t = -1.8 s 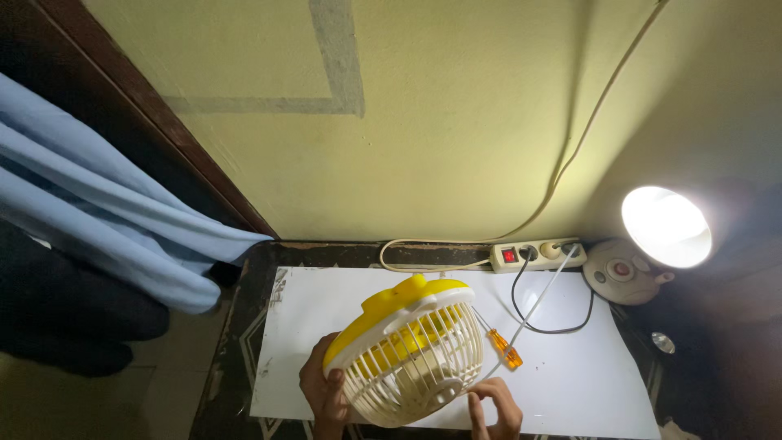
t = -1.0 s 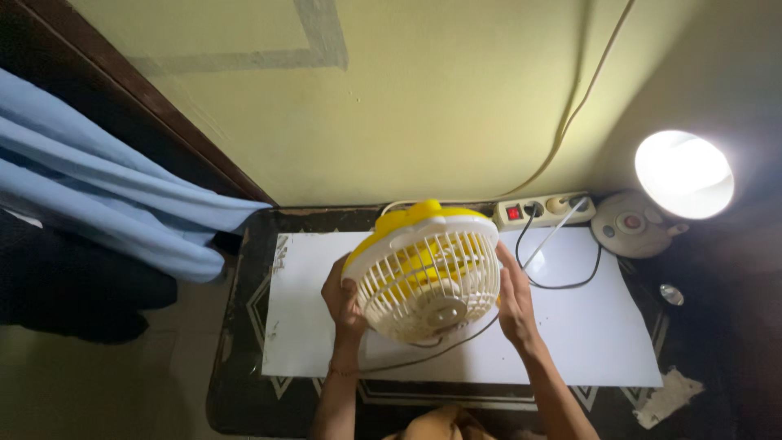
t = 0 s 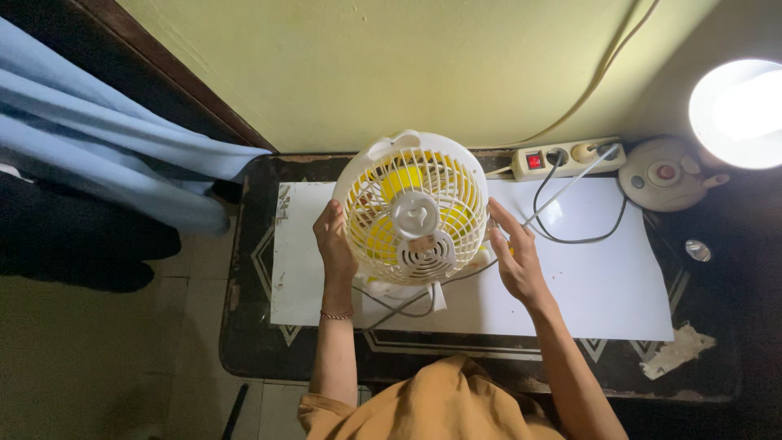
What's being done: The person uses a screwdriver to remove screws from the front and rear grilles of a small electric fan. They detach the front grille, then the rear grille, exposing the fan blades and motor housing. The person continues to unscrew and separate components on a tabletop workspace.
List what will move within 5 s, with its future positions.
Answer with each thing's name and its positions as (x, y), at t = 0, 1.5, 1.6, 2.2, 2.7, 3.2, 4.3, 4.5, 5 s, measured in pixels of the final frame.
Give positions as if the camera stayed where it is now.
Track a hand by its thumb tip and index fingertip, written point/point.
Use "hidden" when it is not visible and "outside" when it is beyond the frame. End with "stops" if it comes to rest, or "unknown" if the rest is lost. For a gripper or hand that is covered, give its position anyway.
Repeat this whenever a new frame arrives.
orange-handled screwdriver: hidden (597, 298) (606, 305) (547, 247) (518, 251) (456, 196) (432, 180) stops
left hand: (336, 210)/(340, 199) (369, 170)/(367, 144) (375, 161)/(368, 143) (388, 150)/(395, 136) (381, 149)/(388, 138) (391, 147)/(398, 140) (397, 149)/(412, 144) stops
right hand: (493, 231)/(492, 201) (614, 312)/(622, 322) (628, 321)/(636, 328) (566, 263)/(573, 243) (531, 266)/(535, 244) (464, 216)/(467, 194) (431, 187)/(445, 184) (430, 183)/(460, 198) (427, 189)/(452, 204)

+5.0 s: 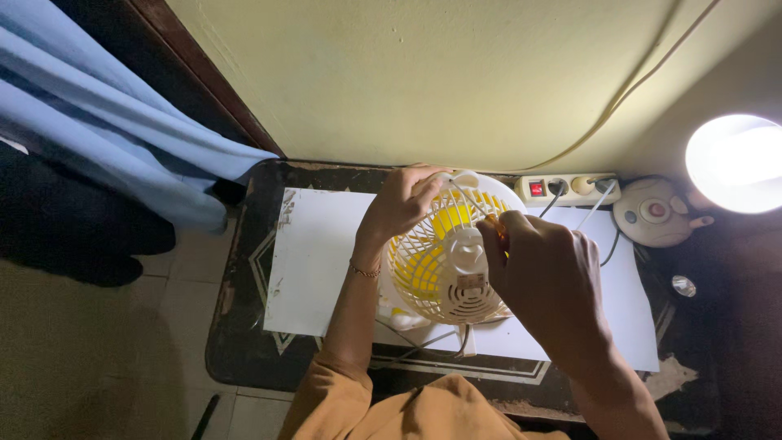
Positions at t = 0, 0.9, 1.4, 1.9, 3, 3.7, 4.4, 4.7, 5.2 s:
right hand: (482, 223)/(503, 238) (485, 235)/(504, 230) (488, 246)/(492, 233) (491, 231)/(517, 250) (476, 241)/(508, 229) (481, 237)/(510, 240) (488, 237)/(503, 237) (483, 239)/(506, 226) (485, 246)/(497, 231)

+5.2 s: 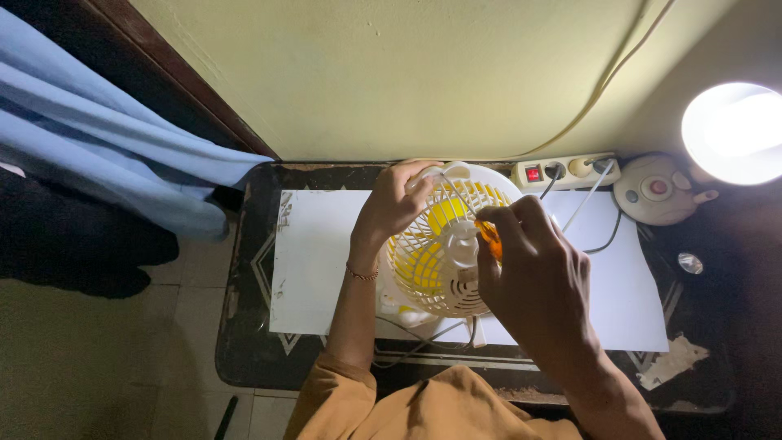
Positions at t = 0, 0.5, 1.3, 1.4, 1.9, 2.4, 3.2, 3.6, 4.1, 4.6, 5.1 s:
small white and yellow electric fan: (448, 241) (448, 240) (448, 241) (448, 240) (449, 241) (455, 242) (433, 245) (436, 245) (420, 237) (415, 251) (412, 252)
orange-handled screwdriver: (474, 216) (474, 219) (475, 216) (477, 216) (478, 218) (536, 227) (519, 252) (513, 260) (514, 261) stops
left hand: (429, 179)/(436, 164) (429, 179)/(434, 164) (431, 179)/(435, 163) (432, 179)/(435, 163) (434, 177)/(434, 169) (434, 177)/(434, 171) (389, 187)/(391, 179) (391, 187)/(391, 180) (378, 187)/(386, 173) (372, 195)/(380, 177) (370, 199)/(374, 179)
right hand: (475, 238)/(485, 222) (478, 239)/(486, 228) (472, 241)/(491, 224) (473, 236)/(495, 225) (479, 236)/(490, 225) (552, 241)/(560, 224) (530, 262)/(537, 258) (528, 272)/(536, 275) (475, 211)/(480, 194) (383, 196)/(392, 189) (380, 192)/(390, 195)

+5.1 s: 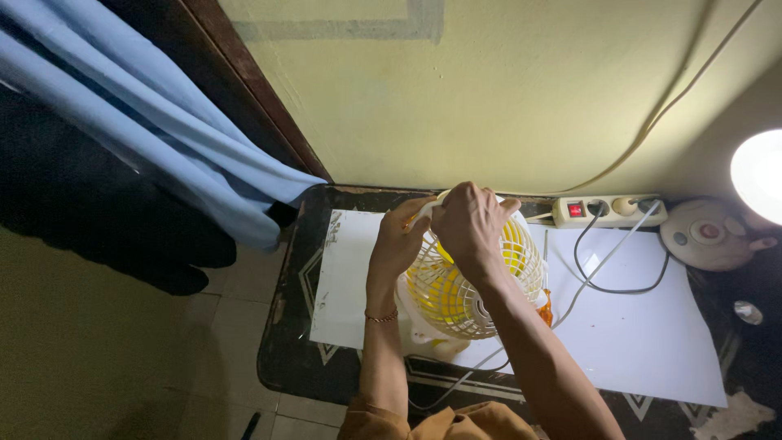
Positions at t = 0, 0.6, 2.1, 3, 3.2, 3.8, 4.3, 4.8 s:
small white and yellow electric fan: (464, 271) (470, 271) (480, 269) (489, 269) (485, 266) (462, 266) stops
orange-handled screwdriver: (546, 297) (546, 297) (546, 297) (546, 297) (546, 297) (546, 297) (546, 297) (574, 257)
tiny metal screw: hidden hidden hidden (554, 238) (595, 237) (613, 241) (585, 251) (584, 244)
left hand: (429, 218)/(435, 200) (438, 212)/(441, 202) (439, 222)/(438, 201) (438, 225)/(443, 206) (436, 222)/(435, 206) (412, 230)/(411, 214) stops
right hand: (443, 211)/(452, 215) (438, 217)/(455, 219) (438, 220)/(460, 220) (565, 240)/(571, 236) (607, 245)/(603, 245) (614, 246)/(610, 244) (586, 253)/(590, 249) (588, 255)/(595, 254)

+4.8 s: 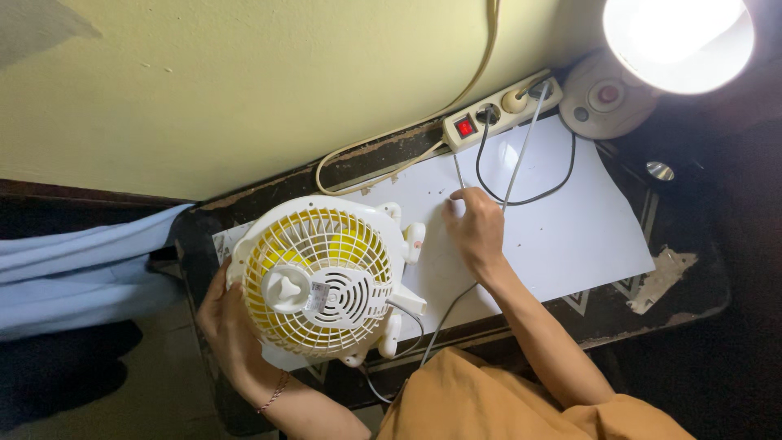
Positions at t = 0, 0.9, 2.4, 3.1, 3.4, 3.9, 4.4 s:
small white and yellow electric fan: (318, 280) (325, 271) (293, 291) (331, 208) (331, 212) stops
orange-handled screwdriver: (462, 186) (477, 245) (351, 186) (388, 219) (388, 210) (353, 200) (329, 195)
left hand: (234, 281)/(235, 257) (244, 257)/(238, 228) (220, 282)/(242, 247) (271, 146)/(257, 165) (265, 155)/(269, 155) (260, 154)/(261, 156) (262, 150)/(268, 159)
right hand: (449, 202)/(455, 198) (466, 288)/(466, 275) (324, 243)/(333, 235) (368, 281)/(371, 257) (363, 273)/(365, 242) (309, 274)/(307, 246) (283, 263)/(282, 239)

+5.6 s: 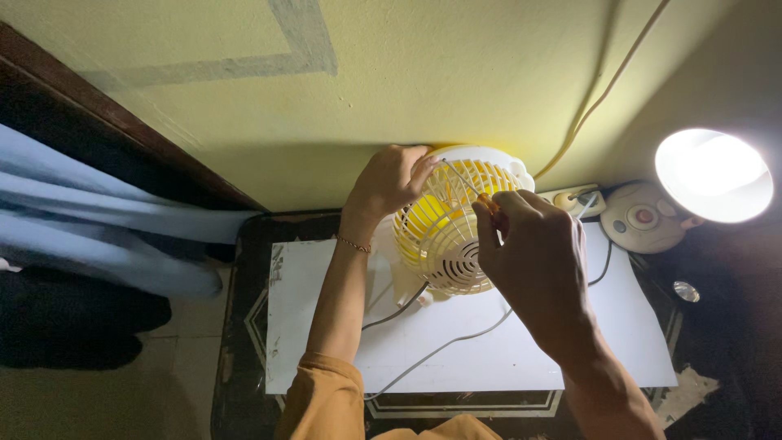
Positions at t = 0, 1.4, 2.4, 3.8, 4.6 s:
right hand: (478, 205)/(492, 218) (487, 211)/(507, 237) (486, 215)/(499, 208) (461, 216)/(496, 212) (479, 209)/(501, 236)

